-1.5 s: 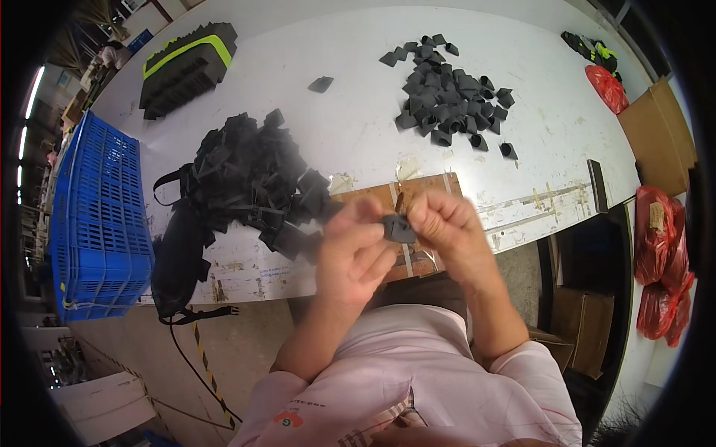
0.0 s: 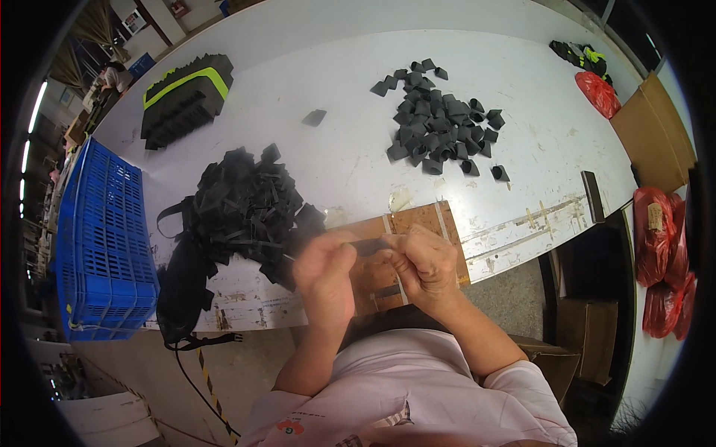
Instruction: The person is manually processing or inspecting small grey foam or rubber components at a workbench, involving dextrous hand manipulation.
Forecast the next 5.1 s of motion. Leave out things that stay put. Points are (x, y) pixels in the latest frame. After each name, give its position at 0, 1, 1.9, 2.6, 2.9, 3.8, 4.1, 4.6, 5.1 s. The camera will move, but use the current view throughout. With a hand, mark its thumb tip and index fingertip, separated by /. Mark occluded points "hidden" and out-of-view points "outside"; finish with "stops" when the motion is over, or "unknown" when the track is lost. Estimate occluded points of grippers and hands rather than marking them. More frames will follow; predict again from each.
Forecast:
small dark grey fabric piece: hidden (349, 251) (370, 270) (377, 281) (382, 278) (383, 276) (398, 270) (381, 242) (369, 237)
left hand: (346, 249)/(349, 240) (347, 258)/(345, 258) (358, 277)/(359, 276) (371, 277)/(372, 277) (372, 277)/(374, 279) (369, 282)/(370, 268) (388, 266)/(385, 257) (366, 236)/(372, 224) (339, 232)/(347, 224)
right hand: (386, 253)/(391, 243) (371, 283)/(371, 292) (369, 294)/(375, 282) (381, 271)/(385, 274) (389, 268)/(390, 272) (394, 267)/(395, 266) (409, 260)/(404, 268) (391, 221)/(393, 244) (377, 254)/(388, 233)

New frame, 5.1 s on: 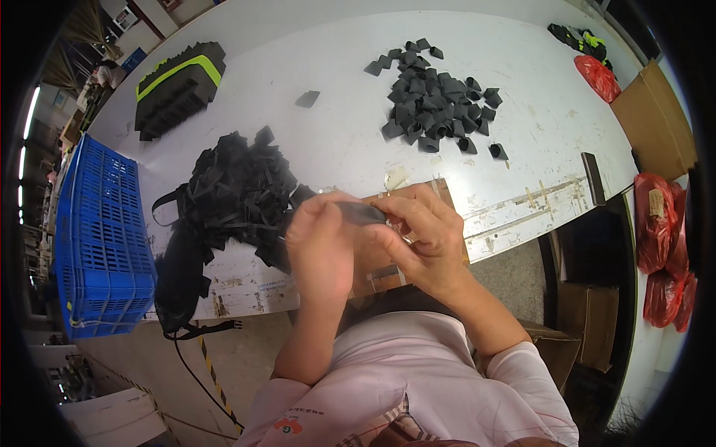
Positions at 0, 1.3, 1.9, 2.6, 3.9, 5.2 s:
small dark grey fabric piece: hidden (295, 247) (333, 244) (368, 255) (380, 217) (451, 88)
left hand: (329, 209)/(338, 200) (283, 247)/(277, 241) (320, 243)/(323, 242) (356, 255)/(350, 247) (359, 210)/(342, 174) (330, 238)/(321, 225)
right hand: (370, 231)/(381, 209) (373, 270)/(376, 272) (347, 253)/(352, 250) (381, 252)/(379, 244) (390, 206)/(394, 206) (449, 134)/(436, 145)

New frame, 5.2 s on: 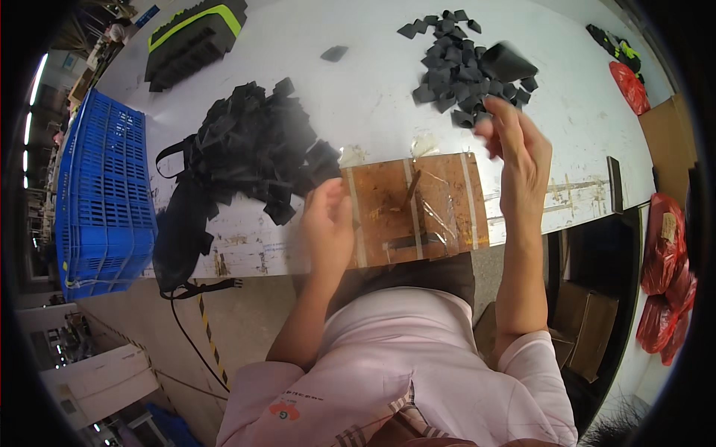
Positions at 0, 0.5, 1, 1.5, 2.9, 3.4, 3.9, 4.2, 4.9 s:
small dark grey fabric piece: hidden (371, 224) (391, 252) (396, 238) (404, 246) (400, 249) (392, 227) (410, 225) (410, 188)
left hand: (350, 202)/(341, 187) (350, 226)/(352, 221) (379, 254)/(379, 254) (366, 218)/(369, 222) (385, 241)/(385, 246) (385, 243)/(385, 243) (385, 235)/(385, 232) (394, 228)/(392, 218) (387, 183)/(396, 171)
right hand: (500, 109)/(482, 118) (375, 232)/(371, 234) (388, 257)/(392, 252) (410, 221)/(410, 220) (412, 255)/(409, 246) (406, 257)/(409, 242) (394, 242)/(397, 231) (416, 221)/(416, 218) (422, 165)/(423, 193)

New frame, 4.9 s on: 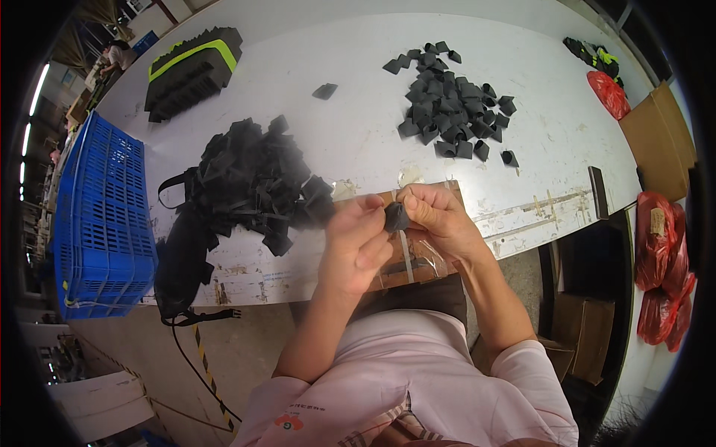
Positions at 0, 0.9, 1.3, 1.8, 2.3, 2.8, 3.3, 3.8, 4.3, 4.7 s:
small dark grey fabric piece: (395, 217) (390, 213) (382, 209) (386, 211) (395, 207) (413, 201) (463, 101) hidden hidden hidden
bunch of dark grey fabric pieces: (319, 201) (319, 201) (319, 201) (319, 201) (319, 201) (319, 201) (313, 199) (323, 196) (349, 228) (345, 232)
left hand: (373, 213)/(381, 202) (375, 209)/(373, 200) (353, 212)/(356, 205) (375, 209)/(371, 205) (388, 215)/(387, 207) (398, 203)/(386, 215) (329, 204)/(315, 195) (315, 206)/(312, 197) (357, 249)/(350, 230) (319, 194)/(310, 188)
right hand: (404, 196)/(406, 221) (393, 228)/(403, 205) (400, 223)/(405, 215) (406, 217)/(403, 207) (406, 222)/(405, 197) (419, 204)/(424, 204) (468, 116)/(453, 118) (436, 225)/(425, 234) (417, 250)/(410, 262) (410, 261)/(406, 269)

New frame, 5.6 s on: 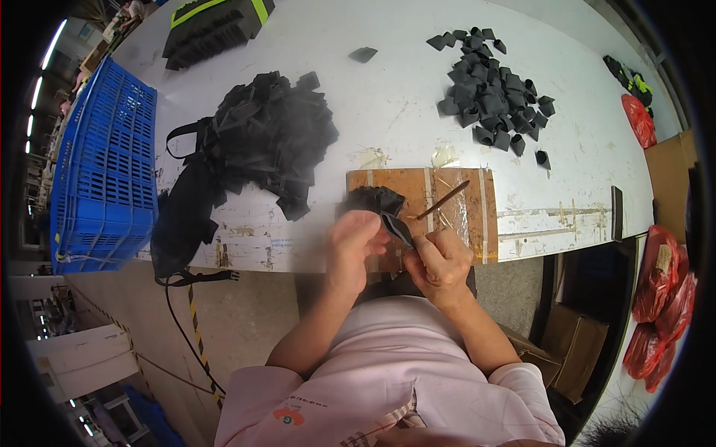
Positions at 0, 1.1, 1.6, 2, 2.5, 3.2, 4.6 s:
small dark grey fabric piece: (397, 230) (417, 232) (440, 186) (445, 194) (440, 185) (438, 181) hidden
left hand: (373, 220)/(376, 215) (401, 224)/(401, 210) (410, 174)/(426, 162) (425, 184)/(427, 165) (415, 185)/(422, 173) (401, 171)/(413, 166) (375, 222)/(381, 215)
right hand: (417, 249)/(418, 239) (438, 228)/(432, 235) (462, 164)/(454, 194) (444, 211)/(464, 180) (445, 199)/(451, 185) (448, 202)/(461, 187) (434, 227)/(429, 235)

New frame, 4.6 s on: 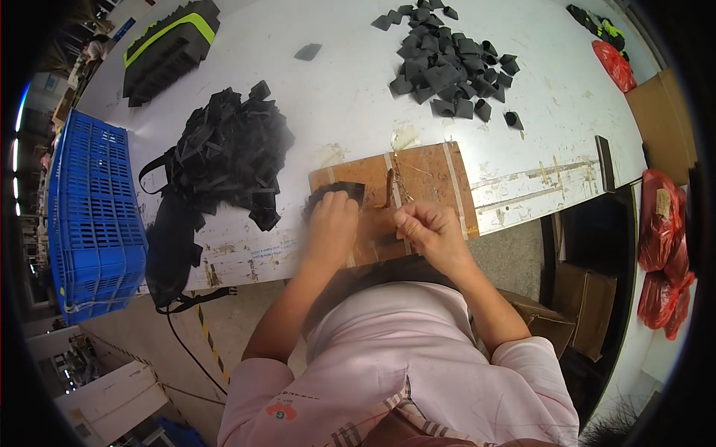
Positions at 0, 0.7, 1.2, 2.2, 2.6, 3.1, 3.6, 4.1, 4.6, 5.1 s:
small dark grey fabric piece: hidden (388, 231) (369, 209) (388, 194) (389, 187) (380, 182) (364, 183) (428, 112) hidden hidden
left hand: (346, 218)/(350, 210) (378, 232)/(378, 232) (374, 226)/(371, 223) (359, 185)/(369, 166) (362, 186)/(374, 165) (356, 177)/(362, 163) (341, 185)/(345, 173) (342, 190)/(338, 183) (336, 210)/(335, 201) (319, 218)/(318, 210)
right hand: (399, 215)/(397, 224) (389, 220)/(394, 222) (382, 224)/(389, 216) (405, 169)/(397, 190) (396, 159)/(398, 186) (383, 209)/(396, 177) (384, 190)/(399, 186) (435, 130)/(427, 150) (370, 218)/(369, 234) (357, 207)/(357, 216)

